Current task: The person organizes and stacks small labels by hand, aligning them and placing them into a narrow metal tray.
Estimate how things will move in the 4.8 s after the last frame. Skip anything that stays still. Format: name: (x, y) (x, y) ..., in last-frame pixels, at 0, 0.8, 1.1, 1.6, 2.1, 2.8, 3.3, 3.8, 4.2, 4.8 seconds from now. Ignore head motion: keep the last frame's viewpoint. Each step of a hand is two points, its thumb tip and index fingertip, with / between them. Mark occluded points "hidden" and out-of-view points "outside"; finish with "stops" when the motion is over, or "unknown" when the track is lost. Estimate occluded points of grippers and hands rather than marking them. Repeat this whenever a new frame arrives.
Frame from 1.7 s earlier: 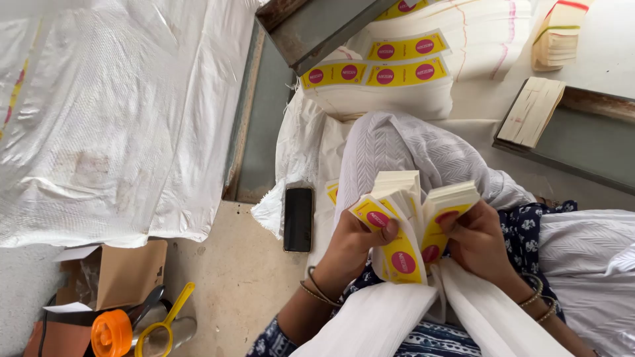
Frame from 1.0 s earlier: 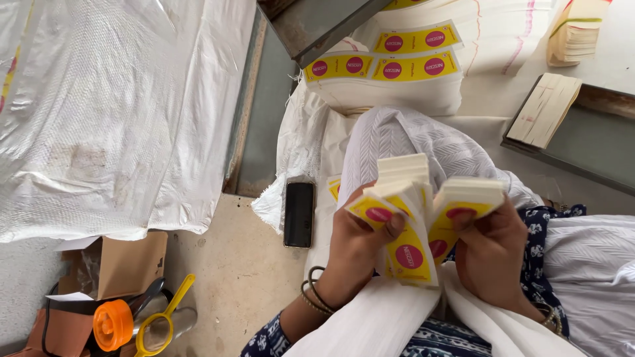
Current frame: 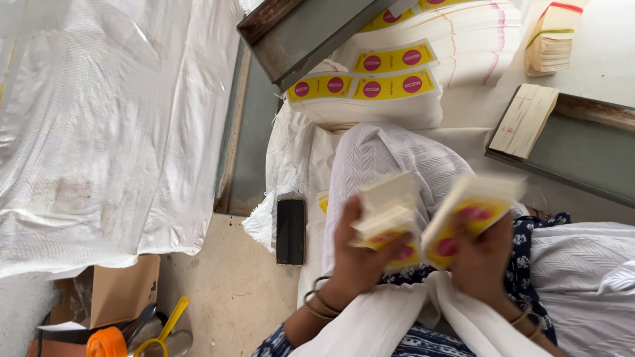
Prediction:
thick stack of yellow labels: (417, 223) (414, 206) (379, 191) (352, 196) (372, 189) (380, 184) (374, 180) (365, 175) (363, 179) (375, 184)
left hand: (407, 237)/(383, 200) (405, 203)/(396, 186) (304, 193)/(285, 165) (299, 205)/(312, 171) (378, 177)/(355, 147) (375, 177)/(355, 134) (356, 199)/(355, 147) (279, 176)/(280, 153) (307, 183)/(309, 158) (360, 162)/(353, 143)
right hand: (460, 213)/(475, 199) (413, 227)/(431, 176) (384, 221)/(375, 161) (365, 217)/(348, 166) (367, 220)/(362, 161) (384, 215)/(382, 158) (382, 211)/(383, 158) (366, 200)/(374, 139) (361, 197)/(365, 154) (364, 199)/(386, 166)

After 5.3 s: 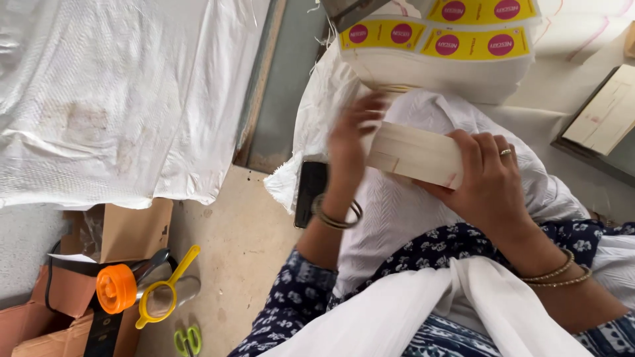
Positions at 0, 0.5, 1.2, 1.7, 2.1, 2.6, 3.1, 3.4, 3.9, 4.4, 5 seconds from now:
thick stack of yellow labels: (419, 156) (423, 152) (423, 158) (435, 153) (444, 160) (475, 124) outside outside outside outside outside
left hand: (354, 113)/(377, 105) (342, 157)/(362, 115) (378, 132)/(374, 87) (432, 118)/(432, 108) (430, 195)/(451, 123) (462, 134)/(523, 92) (633, 97)/outside (603, 114)/outside outside outside outside
right hand: (419, 180)/(455, 137) (421, 174)/(455, 125) (422, 186)/(449, 128) (416, 177)/(452, 130) (435, 183)/(468, 134) (474, 170)/(513, 108) outside outside outside outside outside

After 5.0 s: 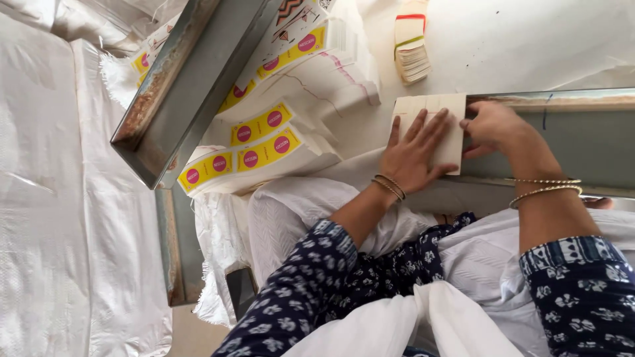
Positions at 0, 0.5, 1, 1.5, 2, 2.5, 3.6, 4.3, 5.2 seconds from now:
medium stack of yellow labels: (263, 140) (263, 140) (263, 140) (263, 140) (263, 140) (267, 127) (263, 142) (249, 142) (286, 77)
left hand: (456, 167)/(449, 117) (443, 155)/(432, 102) (301, 150)/(277, 130) (296, 147)/(270, 121) (288, 136)/(266, 113) (281, 133)/(268, 131) (240, 157)/(232, 140) (210, 146)/(200, 113) (211, 153)/(190, 119)
right hand: (460, 122)/(460, 114) (451, 114)/(448, 106) (454, 94)/(473, 73) (438, 116)/(455, 84) (433, 120)/(449, 86) (383, 153)/(384, 130) (263, 149)/(276, 128) (250, 139)/(260, 131) (315, 70)/(318, 59)

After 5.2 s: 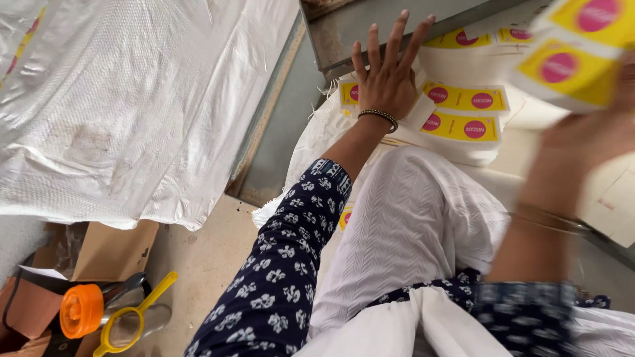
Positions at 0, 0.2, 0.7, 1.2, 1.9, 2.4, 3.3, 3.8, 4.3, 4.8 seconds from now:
medium stack of yellow labels: (580, 48) (602, 123) (495, 211) (523, 216) (581, 233) (513, 220) (403, 195) (434, 206) (401, 187) (397, 187)
left hand: (399, 71)/(428, 23) (401, 72)/(428, 27) (500, 192)/(500, 194) (511, 231)/(506, 193) (446, 166)/(453, 159) (489, 204)/(484, 164) (344, 189)/(339, 138) (418, 169)/(418, 142) (364, 148)/(359, 121) (331, 177)/(340, 154)
right hand: (629, 61)/(625, 53) (623, 119)/outside (541, 209)/(532, 195) (504, 228)/(524, 228) (593, 224)/(581, 217) (504, 227)/(526, 202) (402, 212)/(423, 178) (506, 188)/(456, 157) (402, 207)/(421, 171) (385, 203)/(414, 167)

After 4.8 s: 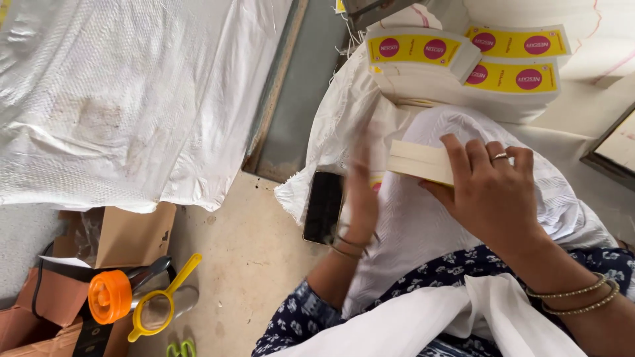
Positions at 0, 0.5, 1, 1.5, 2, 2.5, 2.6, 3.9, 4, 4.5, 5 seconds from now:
medium stack of yellow labels: (427, 164) (441, 162) outside outside outside stops
thin stack of yellow labels: (413, 49) (413, 49) (413, 49) (413, 49) (413, 49) (413, 49) (413, 49) (426, 127) (440, 154) (460, 170) (432, 158)
left hand: (357, 160)/(364, 134) (421, 175)/(420, 138) outside outside outside (608, 100)/(627, 34) (533, 97)/(551, 28) (394, 126)/(383, 99) (414, 153)/(408, 128) (393, 184)/(401, 148) (374, 170)/(376, 141)
right hand: (420, 183)/(452, 141) (438, 181)/(466, 149) outside outside outside outside outside (446, 159)/(465, 107) (468, 189)/(477, 152) (480, 187)/(477, 163) (451, 168)/(448, 144)

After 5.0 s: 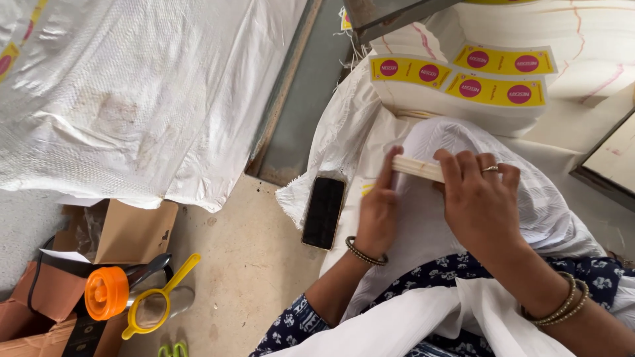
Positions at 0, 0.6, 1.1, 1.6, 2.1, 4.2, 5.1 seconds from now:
thin stack of yellow labels: (427, 170) (450, 179) (446, 181) (435, 171) (522, 153) hidden outside
left hand: (369, 180)/(373, 151) (431, 147)/(430, 128) (433, 146)/(430, 126) (360, 158)/(383, 130) (485, 149)/(497, 125) (485, 165)/(516, 128) (562, 104)/(575, 53)
right hand: (445, 181)/(442, 157) (474, 187)/(481, 155) (440, 195)/(451, 153) (449, 188)/(450, 165) (526, 187)/(533, 159) unknown

